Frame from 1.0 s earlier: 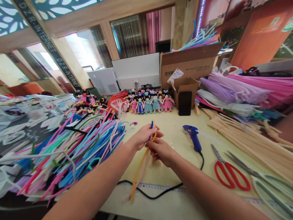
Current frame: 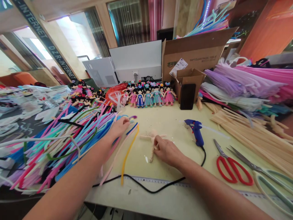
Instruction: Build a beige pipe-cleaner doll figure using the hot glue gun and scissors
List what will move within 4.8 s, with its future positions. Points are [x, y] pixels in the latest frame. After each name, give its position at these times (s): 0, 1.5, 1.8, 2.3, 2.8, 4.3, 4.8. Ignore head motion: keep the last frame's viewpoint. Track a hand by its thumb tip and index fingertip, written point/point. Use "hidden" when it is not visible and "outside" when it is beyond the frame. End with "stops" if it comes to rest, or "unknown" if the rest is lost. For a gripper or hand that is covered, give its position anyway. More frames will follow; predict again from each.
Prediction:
beige pipe-cleaner doll figure: [153, 141] hidden [149, 98] stops
yellow pipe cleaner: [127, 154] [127, 154] [127, 154] [127, 154] [127, 154] [159, 141] [154, 138]
long pale pink pipe cleaner: [114, 160] hidden [141, 139] stops
right hand: [157, 150]/[154, 147] [157, 158]/[153, 157] [156, 155]/[152, 154] [161, 151]/[156, 151] [160, 152]/[156, 151] [163, 144]/[159, 142] [159, 149]/[157, 150]

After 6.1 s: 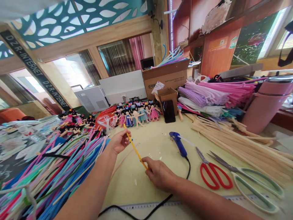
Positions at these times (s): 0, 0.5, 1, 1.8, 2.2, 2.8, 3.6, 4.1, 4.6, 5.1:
yellow pipe cleaner: [137, 153] [136, 151] [137, 157] [148, 155] stops
left hand: [129, 130]/[129, 133] [127, 128]/[130, 128] [124, 126]/[126, 128] [123, 153]/[123, 155] [123, 161]/[123, 161] [129, 158]/[129, 160] [151, 157]/[147, 157] [138, 158]/[137, 159] [103, 168]/[103, 173] [57, 177]/[60, 174]
right hand: [148, 172]/[141, 162] [148, 175]/[141, 163] [148, 178]/[140, 166] [148, 170]/[143, 166] [151, 180]/[143, 175] [152, 175]/[144, 168] [151, 175]/[148, 171] [149, 177]/[147, 173] stops

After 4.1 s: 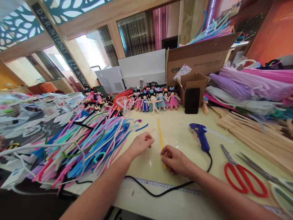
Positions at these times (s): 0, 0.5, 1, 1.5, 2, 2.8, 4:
left hand: [153, 141]/[152, 142] [121, 143]/[121, 147] [84, 141]/[86, 140] [81, 144]/[84, 142] [74, 138]/[70, 134] [64, 140]/[65, 138] [105, 137]/[106, 139]
right hand: [163, 160]/[162, 156] [163, 161]/[158, 156] [162, 159]/[159, 156] [161, 161]/[160, 160] [160, 163]/[159, 161] stops

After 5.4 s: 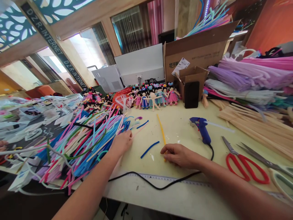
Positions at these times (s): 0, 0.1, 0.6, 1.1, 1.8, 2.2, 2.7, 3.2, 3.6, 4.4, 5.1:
short dark blue pipe cleaner: [143, 125] [143, 125] [143, 121] [149, 144] stops
bunch of multicolored pipe cleaners: [89, 142] [89, 142] [89, 142] [89, 142] [85, 139] [89, 140] [88, 141] [87, 140] [85, 138] [83, 140] [77, 140]
left hand: [130, 138]/[132, 137] [134, 132]/[135, 133] [138, 127]/[140, 128] [125, 145]/[127, 135] [105, 139]/[106, 126] [108, 140]/[108, 127] [113, 142]/[113, 140] [104, 145]/[109, 133] [95, 136]/[98, 126] [103, 134]/[101, 128] [103, 135]/[102, 129]
right hand: [165, 157]/[162, 158] [165, 157]/[162, 157] [165, 158]/[162, 158] [164, 157]/[162, 158] [165, 158]/[162, 159] [165, 158]/[162, 158] [165, 158]/[162, 158] [165, 158]/[162, 159] [165, 157]/[162, 158] [142, 148]/[140, 147] [122, 129]/[122, 131]

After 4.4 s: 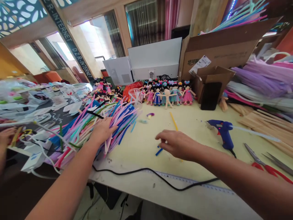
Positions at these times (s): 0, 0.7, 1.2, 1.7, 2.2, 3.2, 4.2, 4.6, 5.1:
bunch of multicolored pipe cleaners: [98, 130] [91, 129] stops
short light blue pipe cleaner: [133, 127] [130, 128] [137, 137] [134, 131] [130, 123] stops
short dark blue pipe cleaner: [124, 134] [124, 134] [124, 134] [127, 146] hidden hidden [158, 142] stops
short lavender pipe cleaner: hidden hidden [120, 136] [120, 136] [112, 140] [133, 148] stops
short black pipe cleaner: hidden hidden hidden hidden hidden hidden [143, 145] [136, 144] [136, 144]
left hand: [116, 126]/[114, 120] [115, 127]/[114, 120] [116, 126]/[114, 120] [114, 126]/[113, 120] [112, 125]/[111, 119] [111, 124]/[110, 119] [110, 124]/[110, 122] [116, 130]/[113, 125] [112, 131]/[113, 125]
right hand: [160, 145]/[156, 143] [135, 123]/[133, 125] [147, 132]/[144, 135] [134, 138]/[133, 139] [121, 140]/[121, 141] [123, 131]/[123, 133] [146, 134]/[147, 136] [132, 118]/[129, 118] [138, 118]/[137, 120]

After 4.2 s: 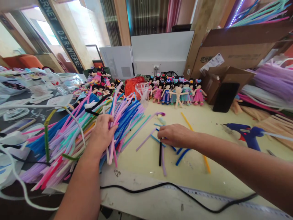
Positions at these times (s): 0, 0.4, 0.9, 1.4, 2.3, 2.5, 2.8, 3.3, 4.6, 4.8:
short black pipe cleaner: [161, 152] [152, 151] stops
short mint green pipe cleaner: hidden hidden [146, 118] [160, 119] [162, 121] stops
left hand: [116, 125]/[115, 122] [123, 131]/[118, 125] [118, 132]/[119, 125] [114, 129]/[114, 122] [113, 129]/[112, 124] [117, 132]/[114, 124] [112, 131]/[112, 123] [113, 129]/[113, 127] [115, 131]/[114, 124] [116, 130]/[113, 124]
right hand: [161, 138]/[161, 140] [140, 118]/[136, 117] [149, 118]/[147, 119] [151, 133]/[150, 135] [118, 129]/[118, 130] [120, 130]/[119, 130] [138, 132]/[138, 133] [143, 133]/[138, 133] [138, 130]/[135, 126] [141, 130]/[140, 130]

